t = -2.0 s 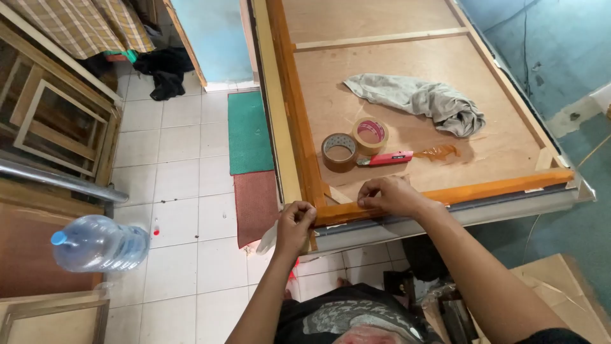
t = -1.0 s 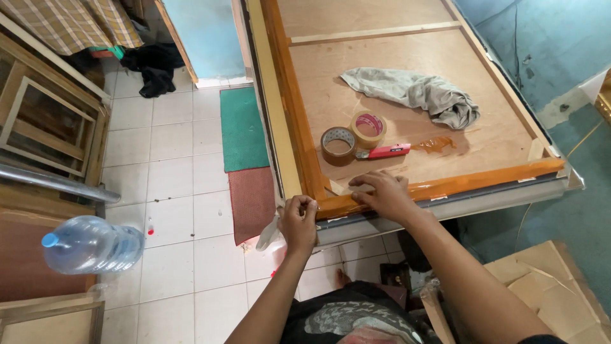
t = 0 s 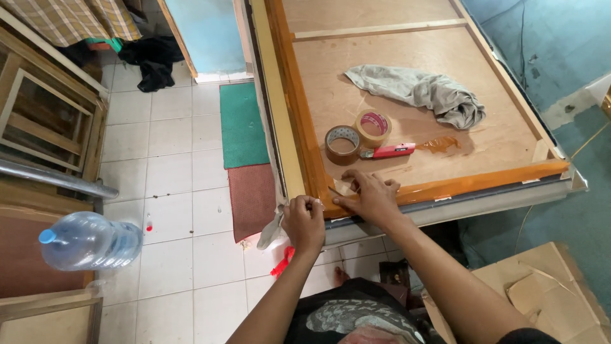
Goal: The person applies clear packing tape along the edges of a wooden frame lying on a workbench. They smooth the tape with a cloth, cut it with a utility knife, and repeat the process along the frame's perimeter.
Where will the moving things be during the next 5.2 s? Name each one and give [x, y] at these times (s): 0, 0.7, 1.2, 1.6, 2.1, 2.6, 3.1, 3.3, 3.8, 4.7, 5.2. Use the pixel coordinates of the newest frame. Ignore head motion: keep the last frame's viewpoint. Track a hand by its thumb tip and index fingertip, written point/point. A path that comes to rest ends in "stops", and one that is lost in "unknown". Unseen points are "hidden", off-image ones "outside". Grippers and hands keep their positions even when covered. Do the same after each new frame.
light grey cloth: [420, 91] [420, 91] [420, 91] [420, 91] [420, 91] [420, 91] [420, 91] [420, 91] [414, 88] [405, 214] [441, 197]
left hand: [317, 201]/[314, 204] [313, 196]/[302, 194] [300, 227]/[299, 221] [317, 223]/[310, 216] [314, 217]/[312, 215] [303, 200]/[291, 195] [344, 228]/[323, 192] [380, 220]/[376, 178] [436, 187]/[428, 155] [359, 206]/[347, 175] [349, 209]/[344, 181]
right hand: [335, 199]/[345, 178] [329, 227]/[329, 198] [318, 222]/[318, 213] [322, 208]/[321, 204] [322, 212]/[322, 205] [314, 201]/[321, 191] [374, 197]/[371, 190] [430, 152]/[433, 139] [476, 100]/[468, 108] [413, 208]/[427, 195] [454, 186]/[460, 184]

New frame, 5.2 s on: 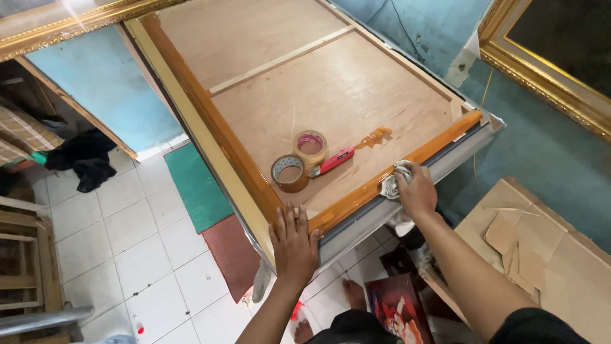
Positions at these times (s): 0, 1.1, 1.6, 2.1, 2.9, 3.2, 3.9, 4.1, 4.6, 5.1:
light grey cloth: [394, 183] [439, 147] [470, 121] [475, 117] [474, 123] [492, 131] [463, 124] [416, 170] [418, 159] [326, 239]
left hand: [316, 230]/[302, 207] [439, 174]/[435, 142] [446, 164]/[441, 134] [455, 154]/[455, 129] [456, 154]/[454, 129] [455, 156]/[455, 129] [430, 167]/[418, 135] [407, 187]/[398, 154] [303, 225]/[259, 221] [298, 235]/[251, 239]
right hand: [397, 171]/[402, 166] [448, 132]/[449, 132] [478, 109]/[480, 110] [482, 103]/[482, 104] [487, 106]/[482, 106] [500, 115]/[497, 120] [474, 113]/[474, 113] [414, 157]/[415, 155] [424, 146]/[426, 144] [322, 220]/[326, 217]

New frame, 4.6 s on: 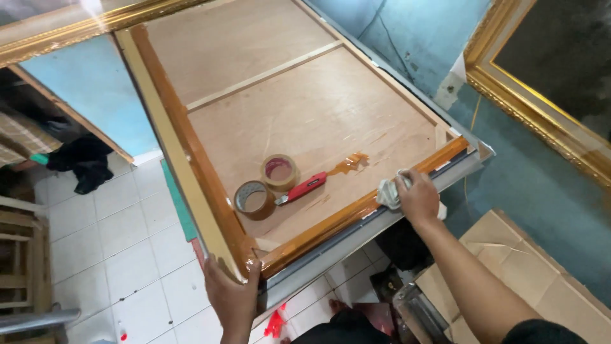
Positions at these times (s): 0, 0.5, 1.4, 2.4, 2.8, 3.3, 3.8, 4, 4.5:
light grey cloth: [390, 192] [284, 273] [324, 267] [318, 189] [310, 139] [316, 133] stops
brown packing tape roll: [255, 200] [255, 200] [255, 200] [255, 200] [251, 200] [238, 215] [233, 214] [241, 214] [254, 208]
left hand: [255, 263]/[210, 255] [249, 273]/[204, 271] [248, 271]/[205, 273] [247, 255]/[199, 233] [256, 218]/[253, 207] [245, 243]/[242, 235] [247, 242]/[245, 235] [254, 240]/[252, 238] [266, 237]/[262, 235]
right hand: [398, 179]/[400, 176] [274, 259]/[281, 254] [261, 260]/[265, 255] [308, 167]/[312, 159] [335, 101]/[345, 104] [243, 242]/[234, 190] [253, 231]/[241, 193] [263, 229]/[253, 190] [270, 225]/[272, 175]

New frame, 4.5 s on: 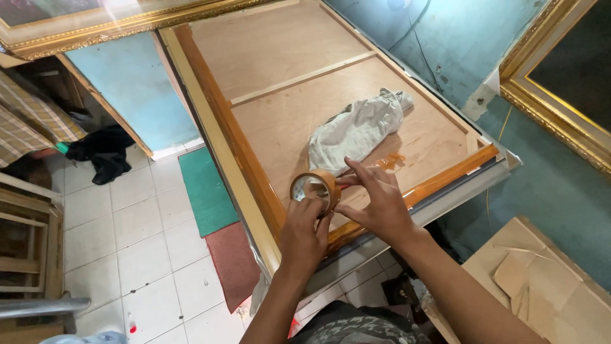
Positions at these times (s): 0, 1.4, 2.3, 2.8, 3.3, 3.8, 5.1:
brown packing tape roll: [315, 191] [325, 193] [328, 186] [378, 179] [426, 181] [441, 174] [436, 170]
left hand: [331, 216]/[329, 214] [341, 218]/[338, 212] [338, 208]/[338, 203] [388, 189]/[376, 183] [434, 193]/[426, 174] [450, 184]/[442, 167] [445, 180]/[436, 165]
right hand: [334, 205]/[347, 157] [351, 186]/[350, 154] [351, 188]/[349, 177] [397, 168]/[396, 165] [504, 146]/[505, 151] [503, 142]/[502, 146] [496, 133]/[497, 144]

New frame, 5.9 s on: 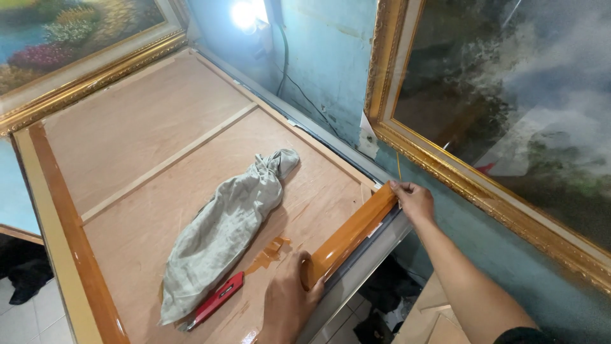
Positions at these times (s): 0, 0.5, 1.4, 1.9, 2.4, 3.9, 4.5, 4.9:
brown packing tape roll: [307, 271] [309, 271] [309, 268] [310, 269] [308, 269] outside outside outside
left hand: [319, 285]/[309, 264] [321, 283]/[309, 257] [324, 279]/[310, 262] [325, 281]/[312, 261] [325, 277]/[311, 265] outside outside outside
right hand: [390, 182]/[393, 190] [394, 176]/[398, 186] [386, 186]/[395, 195] [399, 194]/[393, 191] [396, 197]/[387, 191] [331, 293]/[326, 269] outside outside

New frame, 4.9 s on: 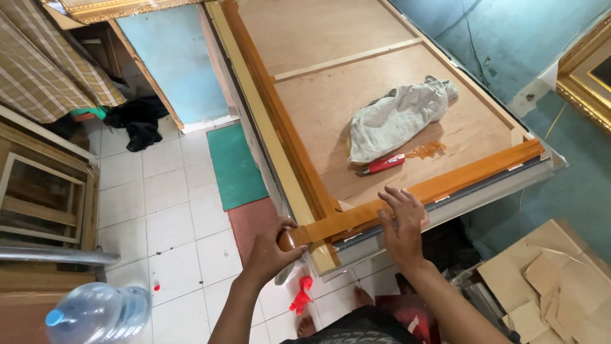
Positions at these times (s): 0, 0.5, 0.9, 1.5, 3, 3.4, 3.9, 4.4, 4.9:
brown packing tape roll: [289, 240] [291, 241] [292, 241] [293, 240] [306, 237] [286, 236] [284, 234] [286, 223] [322, 161]
red utility knife: [383, 164] [383, 164] [383, 164] [383, 164] [370, 271] [332, 211] [329, 211] [340, 204] [344, 182]
left hand: [306, 249]/[297, 229] [308, 253]/[297, 229] [307, 253]/[297, 231] [311, 255]/[299, 231] [319, 251]/[311, 224] [306, 248]/[288, 225] [303, 244]/[283, 223] [297, 218]/[288, 234] [328, 173]/[322, 164]
right hand: [382, 210]/[379, 194] [337, 245]/[335, 219] [391, 217]/[403, 194] [364, 209]/[367, 186] [353, 265]/[361, 267] [331, 228]/[342, 213] [330, 240]/[338, 210] [331, 226]/[343, 205] [343, 185]/[341, 171]

